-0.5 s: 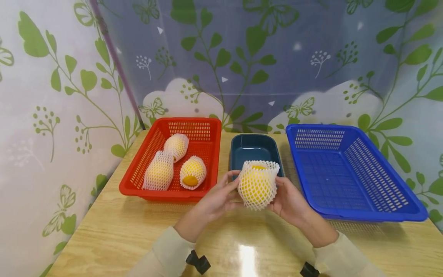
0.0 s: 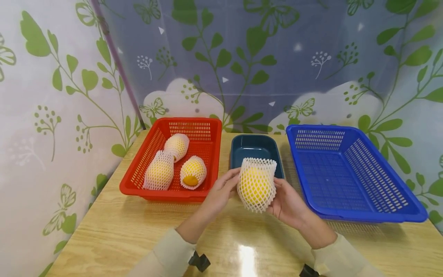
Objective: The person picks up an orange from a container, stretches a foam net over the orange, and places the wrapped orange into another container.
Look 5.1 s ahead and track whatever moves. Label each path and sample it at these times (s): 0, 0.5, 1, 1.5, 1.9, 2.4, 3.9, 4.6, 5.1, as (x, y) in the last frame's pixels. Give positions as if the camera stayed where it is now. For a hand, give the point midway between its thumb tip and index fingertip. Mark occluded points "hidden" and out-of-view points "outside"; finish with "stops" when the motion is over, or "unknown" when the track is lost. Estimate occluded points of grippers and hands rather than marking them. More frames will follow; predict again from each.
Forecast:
yellow-orange fruit in white foam net: (257, 185) (255, 185) (253, 187) (251, 186) (252, 187) (250, 189) (253, 189) (245, 182) (214, 151)
left hand: (242, 171) (246, 176) (245, 176) (242, 176) (243, 177) (245, 178) (246, 179) (241, 172) (212, 144)
right hand: (264, 177) (263, 177) (261, 179) (264, 169) (258, 178) (257, 181) (256, 179) (249, 173) (240, 161)

